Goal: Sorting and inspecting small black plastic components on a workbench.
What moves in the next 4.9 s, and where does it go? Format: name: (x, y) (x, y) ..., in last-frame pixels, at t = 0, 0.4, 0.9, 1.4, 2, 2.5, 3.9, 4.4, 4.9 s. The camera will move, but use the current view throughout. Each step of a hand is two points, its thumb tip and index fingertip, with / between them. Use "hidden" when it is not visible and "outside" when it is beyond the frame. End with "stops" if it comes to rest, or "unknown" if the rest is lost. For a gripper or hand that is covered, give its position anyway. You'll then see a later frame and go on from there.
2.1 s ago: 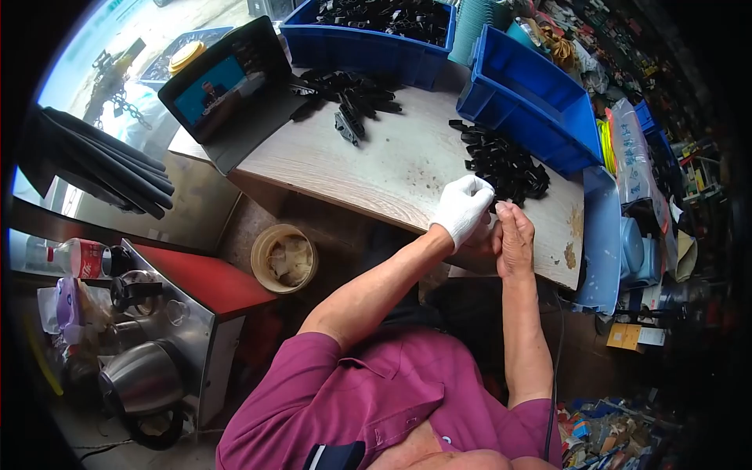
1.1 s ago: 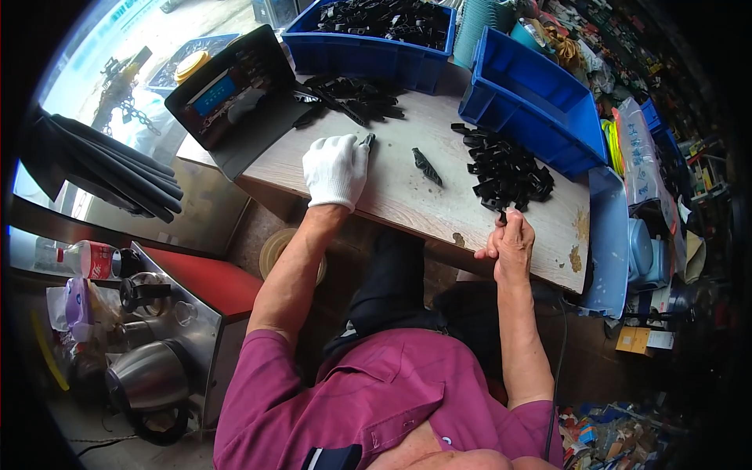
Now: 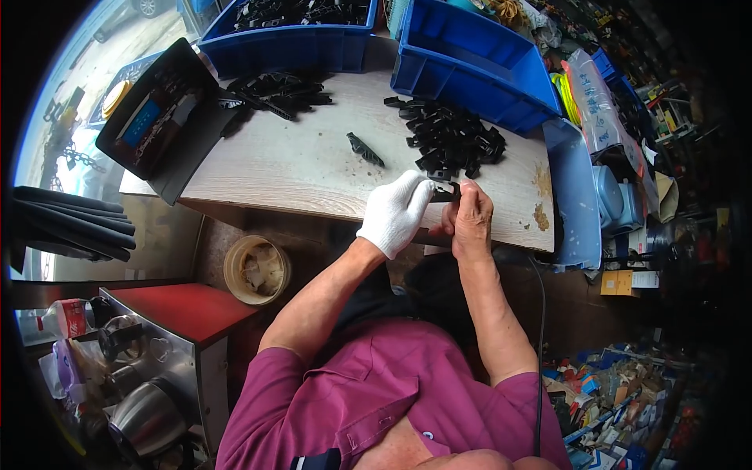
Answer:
long black plastic part: (365, 149) (365, 149) (365, 149) (370, 147) (378, 149) (364, 153) (374, 150) (446, 200) (455, 199)
small black plastic clip: hidden hidden hidden (438, 175) (438, 175) (452, 184) (455, 189) (456, 188) (457, 196)
left hand: (426, 190)/(425, 188) (427, 188)/(426, 188) (447, 194)/(447, 185) (366, 157)/(363, 145) (367, 155)/(371, 144) (444, 187)/(439, 184) (372, 158)/(361, 148) (432, 200)/(431, 195) (445, 189)/(445, 180)
right hand: (466, 178)/(452, 197) (462, 181)/(449, 200) (461, 185)/(456, 205) (572, 177)/(563, 181) (450, 168)/(453, 179) (452, 175)/(451, 186) (469, 174)/(460, 200) (473, 176)/(462, 193) (465, 187)/(460, 204)

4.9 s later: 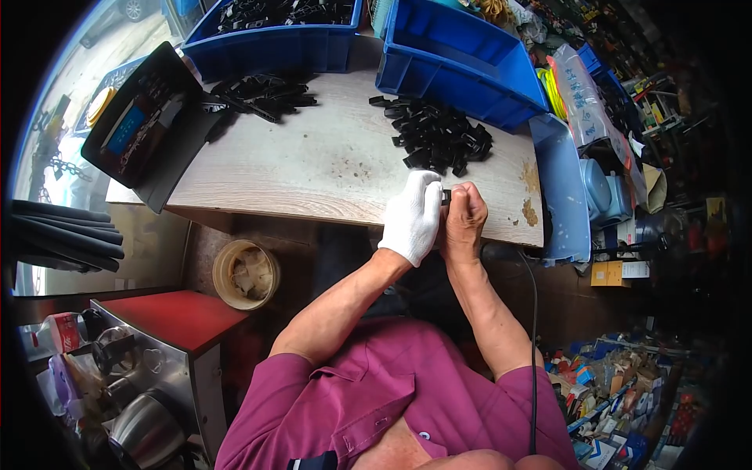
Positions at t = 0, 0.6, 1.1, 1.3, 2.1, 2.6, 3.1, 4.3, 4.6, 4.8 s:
long black plastic part: (445, 197) (505, 172) hidden hidden hidden hidden hidden hidden hidden hidden
long black plastic part: (220, 127) (220, 127) (220, 127) (220, 127) (220, 127) (231, 117) (383, 173) (502, 161) hidden hidden
small black plastic clip: hidden hidden (392, 139) (397, 144) (420, 169) (428, 172) (434, 171) hidden hidden hidden
left hand: (436, 187)/(436, 178) (402, 140)/(396, 128) (392, 144)/(384, 138) (394, 147)/(389, 143) (411, 157)/(421, 154) (230, 127)/(220, 124) (375, 176)/(374, 170) (387, 155)/(390, 146) (406, 153)/(415, 146) (401, 153)/(409, 145)
right hand: (456, 186)/(451, 203) (522, 169)/(510, 184) (503, 163)/(491, 171) (459, 157)/(451, 160) (425, 161)/(415, 170) (434, 158)/(430, 175) (442, 159)/(429, 169) (519, 156)/(506, 166) (554, 170)/(545, 172) (502, 162)/(489, 169)

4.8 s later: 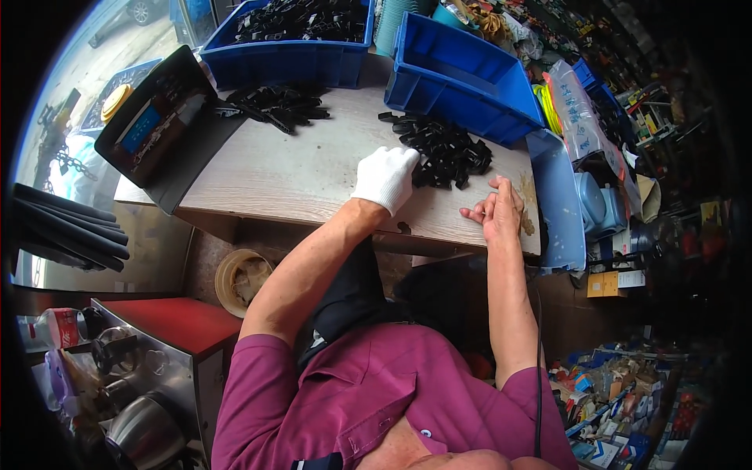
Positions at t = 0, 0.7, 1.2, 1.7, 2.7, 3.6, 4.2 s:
long black plastic part: (278, 121) (278, 121) (287, 118) (285, 131) (347, 170) (433, 194) (509, 172)
left hand: (406, 167)/(413, 159) (437, 191)/(433, 176) (296, 146)/(300, 132) (278, 147)/(281, 133) (331, 175)/(329, 164) (420, 184)/(420, 179) (415, 186)/(413, 171)
right hand: (499, 175)/(488, 182) (443, 172)/(432, 183) (452, 177)/(442, 197) (450, 177)/(441, 194) (454, 181)/(442, 199) (448, 186)/(443, 201) (524, 175)/(513, 189)

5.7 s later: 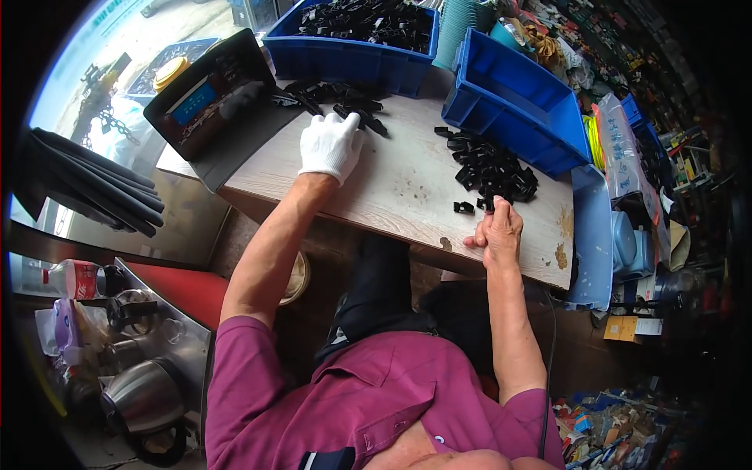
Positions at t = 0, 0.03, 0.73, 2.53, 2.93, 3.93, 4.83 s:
long black plastic part: (345, 114) (345, 114) (357, 125) (508, 214) (585, 221) hidden hidden
small black plastic clip: (463, 208) (463, 208) (463, 208) (463, 208) (466, 209) (474, 211) (477, 213)
left hand: (361, 134)/(358, 117) (357, 135)/(353, 120) (347, 137)/(348, 135) (456, 198)/(456, 187) (464, 207)/(465, 203) (474, 200)/(477, 208) (464, 194)/(461, 193)
right hand: (498, 193)/(490, 213) (499, 194)/(490, 213) (501, 198)/(490, 210) (525, 206)/(516, 229) (571, 210)/(565, 214) (479, 204)/(470, 211) (484, 207)/(479, 220)

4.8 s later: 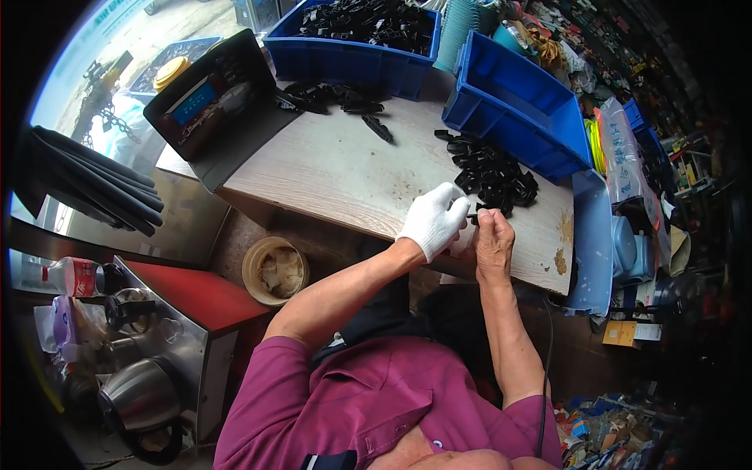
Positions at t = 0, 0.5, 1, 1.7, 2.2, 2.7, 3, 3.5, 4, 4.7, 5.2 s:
long black plastic part: (377, 127) (377, 132) (361, 139) (464, 223) (482, 222) (489, 226) (536, 210) hidden hidden hidden hidden
long black plastic part: (362, 107) (362, 107) (362, 107) (362, 107) (362, 107) (362, 107) (362, 107) (362, 107) (362, 107) (362, 107) (400, 140)
small black plastic clip: (475, 217) (480, 214) (479, 215) (489, 217) (490, 223) hidden hidden hidden hidden hidden hidden
small black plastic clip: (442, 134) (442, 134) (442, 134) (442, 134) (442, 134) (442, 134) (448, 149) (458, 174) (468, 201) (472, 208) (473, 204)
left hand: (461, 198)/(459, 197) (375, 147)/(368, 141) (356, 149)/(350, 141) (448, 221)/(450, 214) (471, 213)/(475, 200) (478, 216)/(479, 209) (433, 137)/(441, 131) (445, 145)/(439, 147) (462, 208)/(468, 183) (451, 202)/(456, 182) (388, 143)/(388, 137)
right hand: (482, 211)/(476, 224) (489, 207)/(480, 220) (486, 207)/(478, 219) (499, 210)/(488, 224) (499, 217)/(488, 230) (502, 219)/(493, 233) (550, 206)/(538, 221) (539, 198)/(526, 200) (478, 193)/(471, 196) (482, 198)/(470, 213) (484, 195)/(474, 210)

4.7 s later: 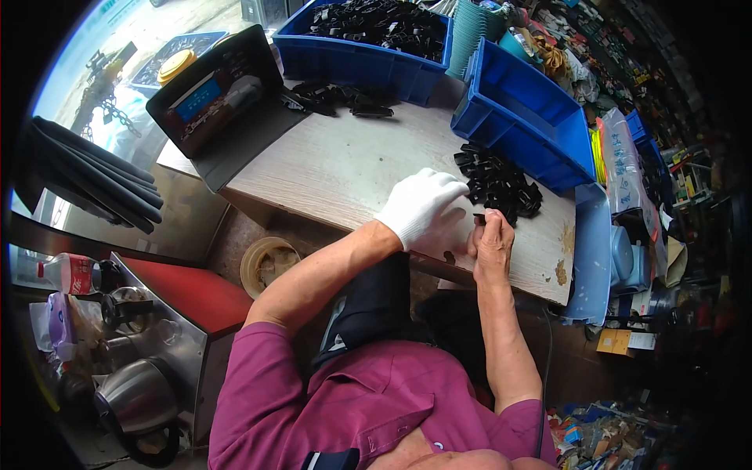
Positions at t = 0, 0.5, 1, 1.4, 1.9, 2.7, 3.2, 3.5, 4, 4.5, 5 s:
long black plastic part: (371, 110) (409, 145) (396, 154) (481, 228) (483, 221) (577, 214) hidden hidden hidden hidden hidden
long black plastic part: hidden (364, 122) (364, 122) (364, 122) (364, 122) (359, 125) (393, 159) (388, 159) (388, 159) (388, 159) (408, 163)
small black plastic clip: hidden hidden hidden hidden hidden (507, 220) (507, 220) (511, 221) (498, 232) stops
left hand: (458, 211)/(464, 191) (396, 148)/(396, 142) (385, 158)/(379, 151) (462, 226)/(459, 219) (474, 215)/(472, 206) (350, 119)/(335, 122) (395, 156)/(387, 138) (456, 222)/(458, 212) (488, 227)/(491, 212) (485, 216)/(487, 218) (402, 168)/(396, 163)
right hand: (489, 207)/(476, 222) (491, 205)/(480, 219) (493, 206)/(482, 221) (505, 207)/(486, 213) (488, 215)/(485, 222) (595, 216)/(583, 217) (516, 213)/(516, 222) (517, 220)/(514, 225) (503, 221)/(491, 232) (496, 222)/(487, 235) (511, 220)/(500, 239)

